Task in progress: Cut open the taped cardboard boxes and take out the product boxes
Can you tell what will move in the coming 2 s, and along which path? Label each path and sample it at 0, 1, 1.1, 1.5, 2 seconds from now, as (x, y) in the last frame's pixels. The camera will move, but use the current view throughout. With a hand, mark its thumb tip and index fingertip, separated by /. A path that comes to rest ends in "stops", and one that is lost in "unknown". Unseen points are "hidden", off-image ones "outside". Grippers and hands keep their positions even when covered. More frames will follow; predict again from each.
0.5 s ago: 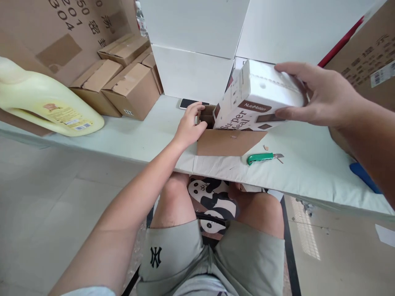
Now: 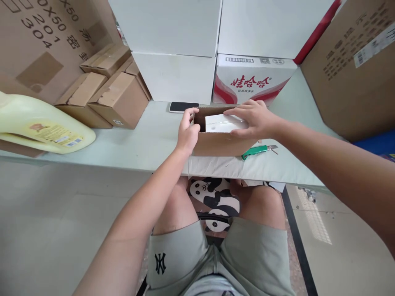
white product box: (223, 126) (236, 130) (237, 130) (235, 130) (235, 126)
open brown cardboard box: (223, 138) (229, 142) (230, 142) (232, 140) (233, 140)
left hand: (198, 129)/(200, 113) (214, 143)/(222, 123) (216, 141)/(222, 124) (219, 140)/(219, 128) (223, 137)/(221, 120)
right hand: (228, 133)/(222, 116) (236, 141)/(234, 119) (236, 141)/(234, 120) (237, 137)/(231, 126) (241, 137)/(234, 122)

